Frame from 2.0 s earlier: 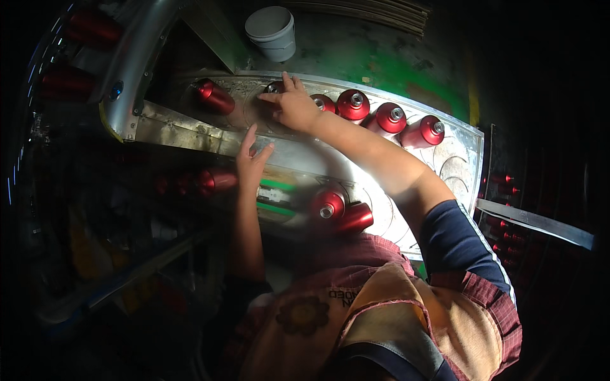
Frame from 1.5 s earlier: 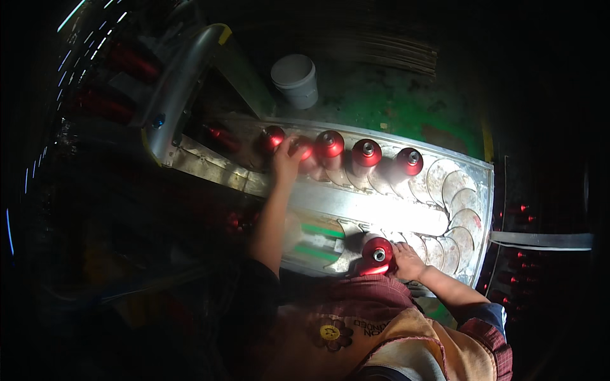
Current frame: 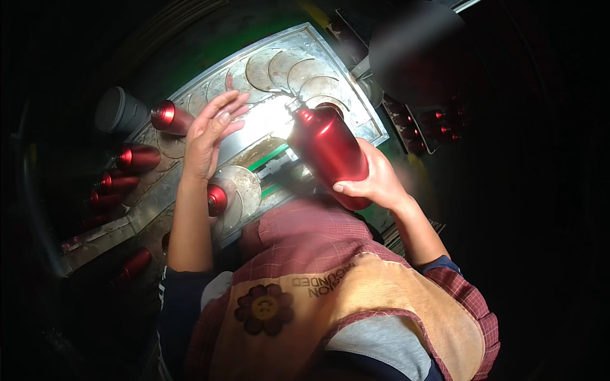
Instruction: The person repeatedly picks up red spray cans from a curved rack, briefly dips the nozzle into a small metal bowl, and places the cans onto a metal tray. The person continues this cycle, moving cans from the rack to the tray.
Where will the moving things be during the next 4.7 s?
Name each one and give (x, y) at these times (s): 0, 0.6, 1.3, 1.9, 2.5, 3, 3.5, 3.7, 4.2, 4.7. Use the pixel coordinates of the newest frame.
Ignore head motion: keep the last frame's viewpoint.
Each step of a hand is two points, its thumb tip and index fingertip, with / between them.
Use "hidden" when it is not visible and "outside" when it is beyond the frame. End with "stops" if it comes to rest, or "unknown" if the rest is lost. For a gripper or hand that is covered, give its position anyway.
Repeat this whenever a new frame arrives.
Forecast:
red metal bottle: (331, 152) (357, 136) (378, 134) (266, 123) (270, 94) (357, 84) (395, 111) (397, 112) (387, 119) (418, 110)
red metal bottle: hidden hidden hidden (409, 88) (399, 34) (363, 24) (374, 28) stops
red metal bottle: hidden hidden hidden (493, 53) (493, 53) (493, 53) (493, 53) (493, 53) (455, 36) (403, 9)
left hand: (223, 114)/(231, 93) (359, 128)/(356, 89) (377, 63)/(389, 62) (233, 74)/(255, 55) (264, 9)/outside (428, 23)/(413, 12) (467, 37)/(461, 36) (448, 45)/(450, 47) (443, 69)/(437, 66) (470, 54)/(466, 53)
right hand: (336, 187)/(341, 147) (383, 168)/(387, 128) (428, 121)/(398, 109) (403, 84)/(403, 76) (409, 26)/(401, 19) (369, 32)/(349, 16) (458, 58)/(461, 90) (454, 65)/(464, 101) (457, 27)/(453, 22) (484, 72)/(467, 61)

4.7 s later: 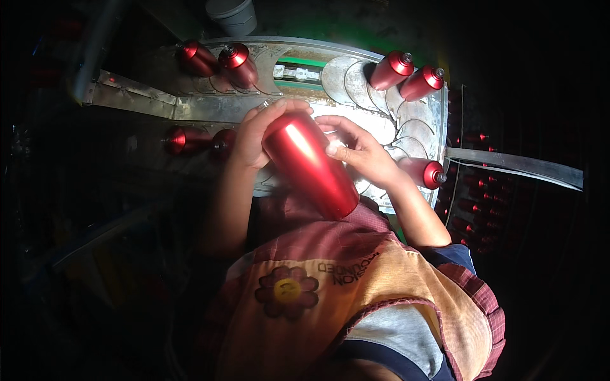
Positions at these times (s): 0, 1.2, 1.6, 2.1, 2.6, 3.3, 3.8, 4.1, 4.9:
red metal bottle: (309, 164) (339, 141) (339, 141) (339, 141) hidden hidden hidden hidden hidden
red metal bottle: (422, 172) (370, 56) (325, 38) (325, 38) hidden hidden hidden hidden hidden
red metal bottle: hidden hidden hidden (473, 200) (473, 200) (539, 261) hidden hidden (488, 374)
red metal bottle: hidden hidden hidden (468, 224) (468, 224) (468, 224) (495, 266) (507, 274) (454, 286)
red metal bottle: hidden hidden hidden (466, 244) (466, 244) (494, 289) (491, 304) (497, 321) (486, 324)
red metal bottle: hidden hidden hidden (474, 258) (474, 258) (474, 258) (489, 302) (499, 302) (481, 294)
left hand: (277, 101)/(300, 104) (337, 130)/(339, 104) (329, 156)/(338, 133) (519, 305)/(521, 301) (537, 266)/(535, 266) (529, 260)/(531, 258) (518, 282)/(517, 277) (532, 292)/(532, 289) (494, 339)/(497, 328)
right hand: (325, 148)/(316, 121) (377, 42)/(380, 34) (437, 94)/(440, 68) (523, 295)/(528, 285) (524, 297)/(525, 295) (514, 289)/(515, 290) (515, 306)/(516, 307) (523, 319)/(525, 317) (507, 336)/(511, 327)

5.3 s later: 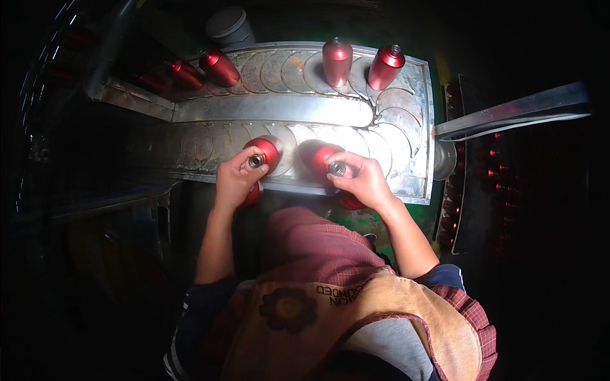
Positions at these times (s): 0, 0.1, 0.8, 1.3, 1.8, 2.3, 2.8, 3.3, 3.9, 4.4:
red metal bottle: (250, 193) (239, 176) (339, 138) (455, 175) hidden hidden hidden hidden hidden hidden
red metal bottle: (261, 155) (262, 149) (319, 137) (319, 137) hidden hidden hidden hidden hidden hidden
red metal bottle: (351, 198) (342, 194) (411, 131) (411, 131) hidden hidden hidden hidden hidden hidden
red metal bottle: (327, 162) (323, 159) (360, 142) (360, 142) hidden hidden hidden hidden hidden hidden
red metal bottle: (498, 180) (498, 180) (498, 180) (498, 180) (498, 180) (493, 167) (490, 157) hidden hidden (402, 233)
red metal bottle: (496, 164) (496, 164) (496, 164) (496, 164) (496, 164) (496, 164) (497, 149) (507, 165) (518, 209) (425, 207)
red metal bottle: (502, 189) (502, 189) (502, 189) (502, 189) (502, 189) (501, 174) (493, 173) (496, 217) (490, 243) (454, 232)
red metal bottle: (501, 172) (501, 172) (501, 172) (501, 172) (501, 172) (501, 172) (503, 160) (502, 202) (503, 224) (449, 214)
left hand: (266, 168)/(264, 155) (264, 156)/(263, 144) (302, 130)/(303, 120) (469, 217)/(466, 216) (480, 164)/(479, 163) (487, 171)/(489, 170) (484, 151)/(483, 146) (491, 169)/(492, 167) (492, 205)/(491, 195) (399, 204)/(398, 196)
right hand: (334, 179)/(331, 164) (316, 165)/(314, 150) (455, 150)/(462, 138) (483, 217)/(485, 211) (493, 207)/(495, 204) (494, 171)/(497, 168) (491, 161)/(492, 159) (496, 207)/(496, 205) (491, 232)/(494, 224) (448, 219)/(447, 210)

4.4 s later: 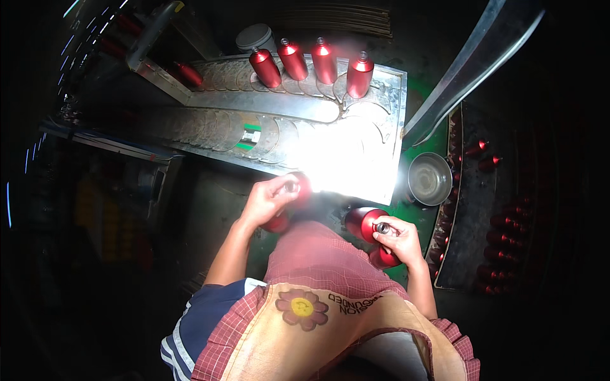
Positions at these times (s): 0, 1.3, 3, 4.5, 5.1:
red metal bottle: (275, 222) (269, 130) hidden hidden hidden
red metal bottle: (295, 189) (297, 105) hidden hidden hidden
red metal bottle: (384, 256) (241, 67) hidden hidden hidden
red metal bottle: (367, 224) (297, 54) hidden hidden hidden
red metal bottle: (476, 149) hidden (496, 170) hidden (119, 44)
red metal bottle: (489, 164) (489, 164) (489, 164) (409, 300) (324, 166)
left hand: (296, 194)/(298, 185) (242, 22)/(252, 13) (505, 170)/(505, 167) (429, 335)/(432, 325) (230, 107)/(237, 97)
right hand: (376, 235)/(376, 223) (338, 81)/(353, 61) (455, 289)/(458, 285) (407, 337)/(442, 302) (286, 181)/(307, 132)

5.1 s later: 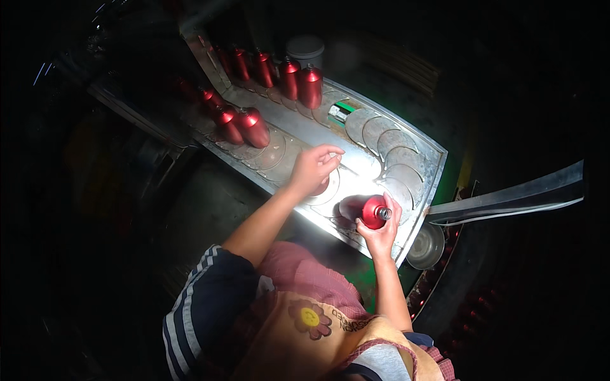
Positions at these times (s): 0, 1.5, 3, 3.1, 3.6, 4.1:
red metal bottle: (370, 211) (280, 52) (194, 33) (194, 33) hidden hidden
left hand: (337, 162)/(342, 155) (296, 59)/(300, 50) (145, 118)/(149, 146) (138, 133)/(141, 167) (218, 135)/(217, 173) outside
right hand: (360, 222)/(385, 195) (297, 86)/(318, 61) (190, 307)/(208, 308) (175, 317)/(190, 318) (167, 301)/(179, 311) outside

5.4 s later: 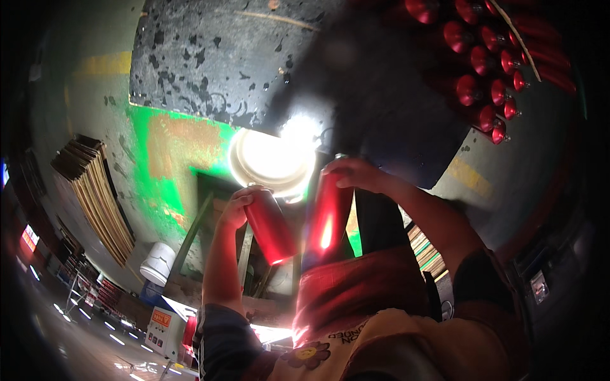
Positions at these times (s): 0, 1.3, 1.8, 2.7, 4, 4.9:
red metal bottle: (269, 225) (253, 230) (217, 72) stops
red metal bottle: (330, 211) (297, 214) (309, 51) (307, 73) stops
red metal bottle: hidden hidden hidden hidden (244, 235) (259, 220)
red metal bottle: hidden hidden hidden hidden (300, 227) (330, 191)
left hand: (250, 197)/(262, 187) (242, 201)/(256, 203) (222, 80)/(209, 70) (399, 22)/(400, 7) (235, 208)/(249, 200) (238, 200)/(241, 189)
right hand: (338, 184)/(325, 173) (290, 183)/(278, 183) (302, 84)/(286, 70) (400, 29)/(405, 10) (299, 197)/(283, 197) (335, 161)/(323, 154)

